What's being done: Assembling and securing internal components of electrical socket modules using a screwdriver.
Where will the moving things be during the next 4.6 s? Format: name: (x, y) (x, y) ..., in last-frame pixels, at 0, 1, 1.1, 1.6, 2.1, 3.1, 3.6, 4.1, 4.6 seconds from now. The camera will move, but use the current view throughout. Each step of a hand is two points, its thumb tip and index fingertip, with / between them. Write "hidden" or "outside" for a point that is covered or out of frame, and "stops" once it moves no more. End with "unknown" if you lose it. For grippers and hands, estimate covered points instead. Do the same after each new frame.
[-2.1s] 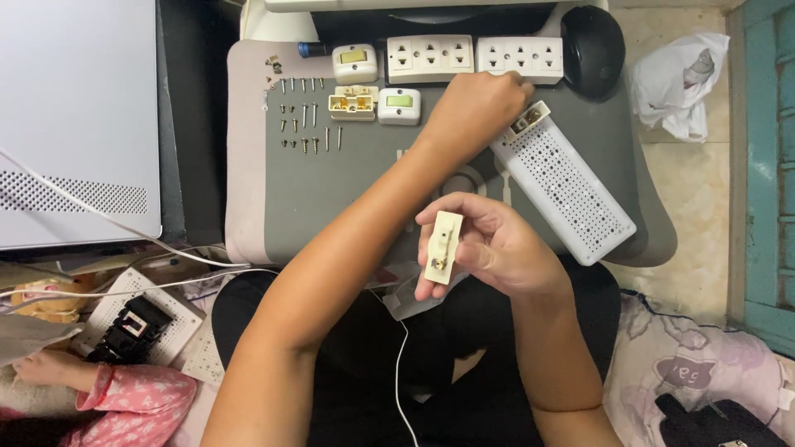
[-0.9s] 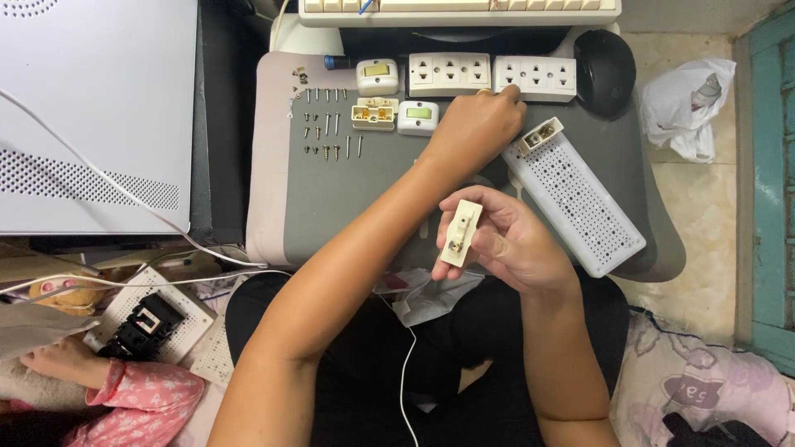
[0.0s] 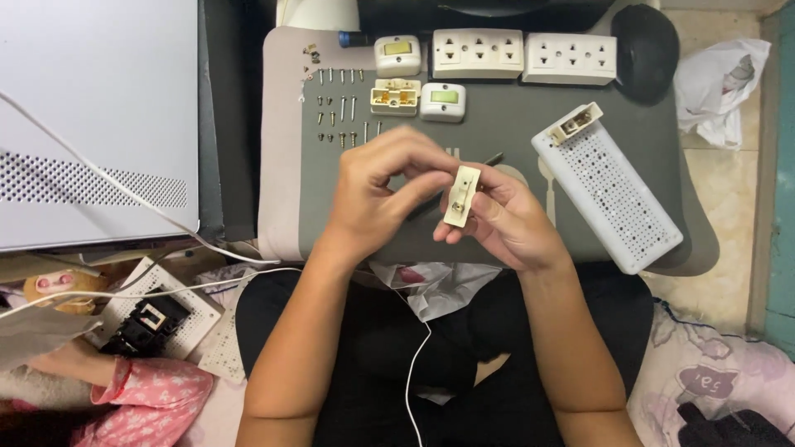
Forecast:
small brass terminal: hidden (467, 191) (468, 192) (469, 191) (468, 190) (473, 175) stops
left hand: (458, 174)/(460, 164) (465, 190)/(470, 178) (467, 192)/(470, 179) (464, 190)/(467, 181) (464, 189)/(467, 180) (293, 109)/(289, 75) (295, 107)/(293, 79) (305, 113)/(302, 99) (301, 127)/(297, 131)
right hand: (475, 196)/(449, 167) (474, 195)/(447, 179) (471, 193)/(447, 178) (473, 196)/(452, 181) (478, 197)/(450, 183) (482, 180)/(455, 158) stops

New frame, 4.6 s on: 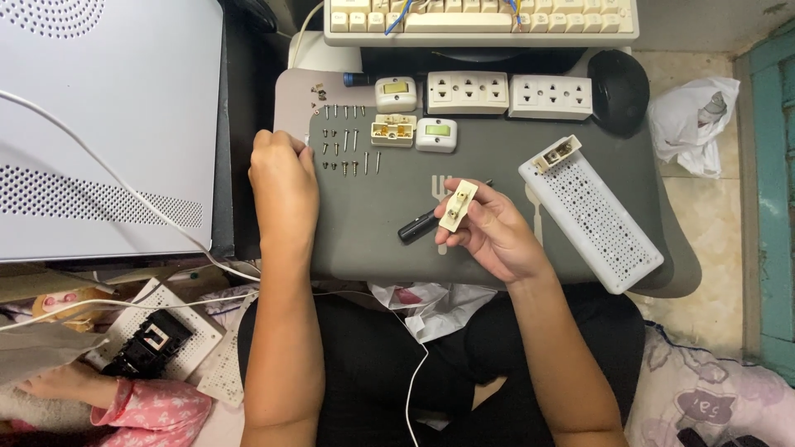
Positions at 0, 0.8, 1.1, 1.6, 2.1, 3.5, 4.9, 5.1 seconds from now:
cream rectangular socket module: (458, 206) (459, 207) (458, 207) (456, 208) (456, 213) (451, 219) (446, 234) (454, 226)
small metal clamp plate: hidden hidden hidden (438, 191) (450, 203) (448, 211) (443, 229) (451, 221)
left hand: (304, 155)/(300, 159) (339, 148)/(350, 121) (383, 163)/(391, 145) (430, 193)/(431, 187) (449, 205)/(452, 202) (442, 216)/(454, 201) (444, 236)/(448, 224) (423, 215)/(429, 196)
right hand: (471, 203)/(447, 181) (471, 202)/(445, 180) (471, 199)/(446, 177) (471, 202)/(449, 173) (466, 205)/(448, 176) (450, 227)/(440, 184) (455, 245)/(439, 208) (463, 237)/(446, 201)

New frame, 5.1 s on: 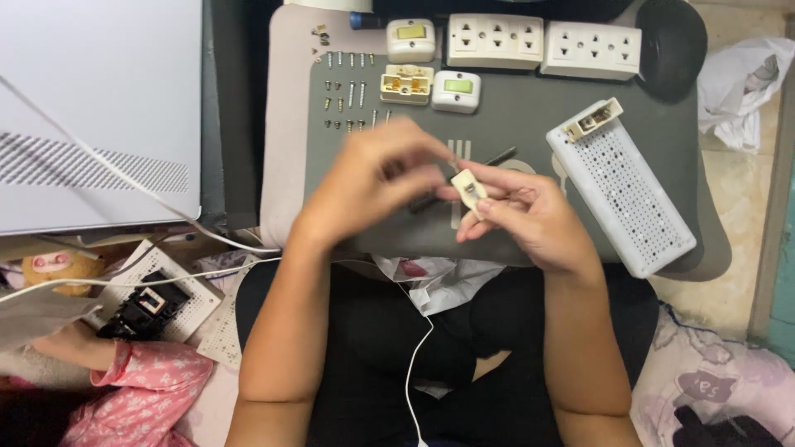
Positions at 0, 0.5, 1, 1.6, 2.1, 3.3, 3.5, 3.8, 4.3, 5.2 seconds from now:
small terminal screw: (317, 58) hidden hidden (477, 185) hidden hidden hidden hidden hidden hidden
left hand: (441, 180)/(450, 159) (306, 75)/(318, 58) (325, 77)/(324, 80) (476, 186)/(473, 188) (480, 194)/(476, 197) (471, 188)/(456, 202) (471, 189)/(463, 202) (473, 187)/(462, 202) (479, 199)/(470, 197) (476, 203)/(475, 190)

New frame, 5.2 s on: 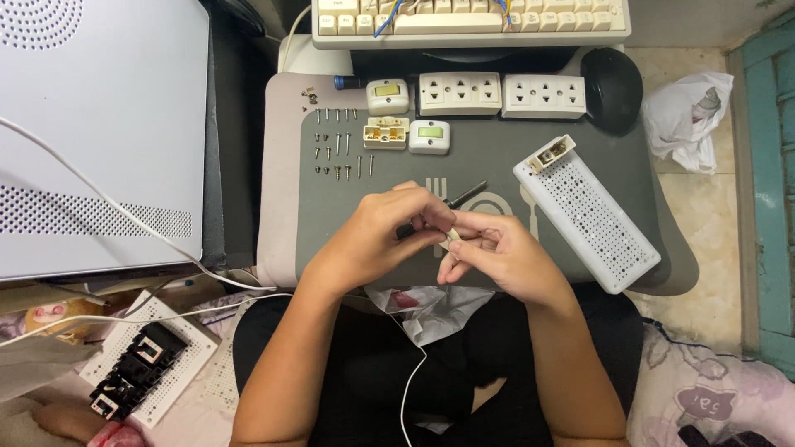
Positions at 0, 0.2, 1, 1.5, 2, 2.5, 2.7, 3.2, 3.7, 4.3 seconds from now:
cream rectangular socket module: (451, 237) (451, 240) (450, 239) (453, 228) (472, 217) (438, 229) stops
black-handled screwdriver: (457, 201) (457, 201) (457, 201) (457, 201) (418, 198) (373, 195) (394, 208) (400, 203) (412, 215) (414, 213)
small terminal screw: hidden hidden hidden (450, 222) (470, 209) (436, 224) hidden hidden hidden hidden
left hand: (445, 240)/(442, 228) (444, 239)/(444, 224) (447, 227)/(447, 216) (438, 210)/(443, 204) (409, 218)/(389, 206) (379, 197)/(306, 157) (410, 207)/(371, 174) (419, 202)/(390, 172) (421, 212)/(431, 192) (425, 210)/(424, 192)
right hand: (454, 249)/(438, 214) (456, 247)/(440, 211) (456, 243)/(442, 211) (461, 239)/(450, 205) (481, 227)/(464, 191) (448, 240)/(426, 207) stops

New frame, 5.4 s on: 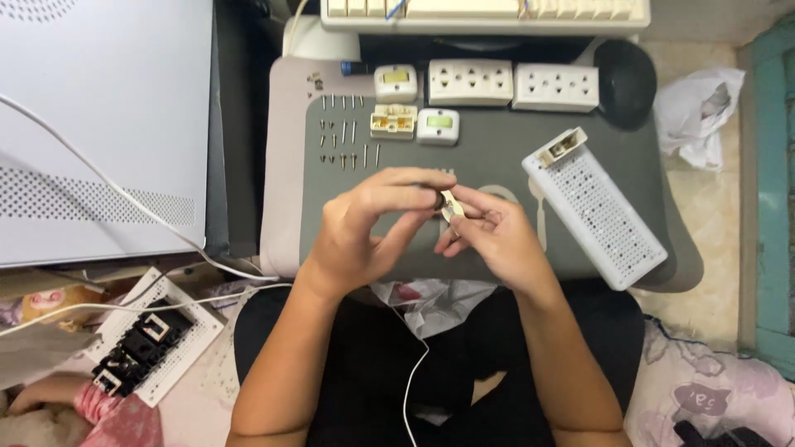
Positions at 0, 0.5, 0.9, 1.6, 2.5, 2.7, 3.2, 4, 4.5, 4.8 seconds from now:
cream rectangular socket module: (451, 209) (526, 181) (538, 167) (532, 171) (524, 174) (526, 176) (529, 174) stops
black-handled screwdriver: (437, 199) (458, 201) (467, 197) (460, 198) (454, 209) (453, 206) (458, 213) (462, 204) stops
small terminal screw: hidden (517, 177) (532, 164) (525, 170) (516, 176) (518, 178) (521, 176) stops
left hand: (436, 200)/(439, 192) (441, 214)/(438, 202) (458, 209)/(453, 198) (458, 207)/(462, 192) (443, 200)/(459, 201) (457, 215)/(456, 198) (445, 195)/(463, 205) (468, 212)/(465, 191) (468, 215)/(472, 201) (464, 216)/(468, 201)
right hand: (454, 222)/(449, 186) (521, 189)/(537, 144) (537, 177)/(553, 135) (531, 181)/(544, 138) (523, 183)/(532, 144) (525, 185)/(534, 145) (527, 184)/(539, 143) (530, 180)/(540, 141) (526, 180)/(532, 143) (530, 181)/(538, 141)

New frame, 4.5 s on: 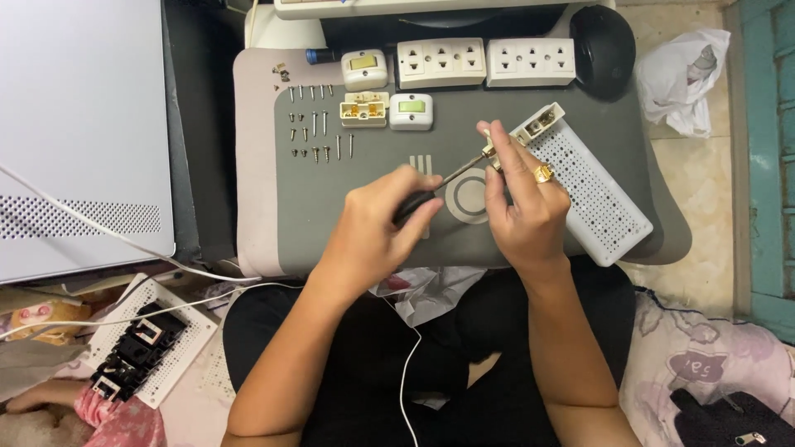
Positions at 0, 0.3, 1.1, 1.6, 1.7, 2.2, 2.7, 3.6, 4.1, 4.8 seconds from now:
cream rectangular socket module: (492, 150) (497, 149) (496, 151) (492, 150) (493, 149) (486, 151) (481, 158) (484, 154) (472, 158) (484, 162)
black-handled screwdriver: (430, 192) (431, 193) (433, 192) (429, 194) (431, 193) (427, 195) (421, 199) (430, 194) (423, 199) (416, 183)
small terminal screw: (484, 153) (490, 151) (488, 153) (484, 151) (485, 149) (480, 153) (475, 160) (479, 158) (469, 159) (485, 158)
left hand: (435, 201)/(437, 187) (432, 202)/(435, 187) (434, 201)/(446, 187) (435, 203)/(448, 180) (436, 200)/(447, 180) (438, 203)/(444, 181) (427, 208)/(443, 185) (432, 203)/(450, 178) (428, 203)/(442, 180) (428, 195)/(423, 148)
right hand: (494, 160)/(495, 121) (498, 161)/(500, 118) (496, 163)/(497, 120) (494, 161)/(494, 120) (492, 160)/(492, 118) (489, 162)/(488, 121) (483, 165)/(480, 125) (486, 165)/(479, 126) (475, 167)/(468, 128) (487, 179)/(501, 115)

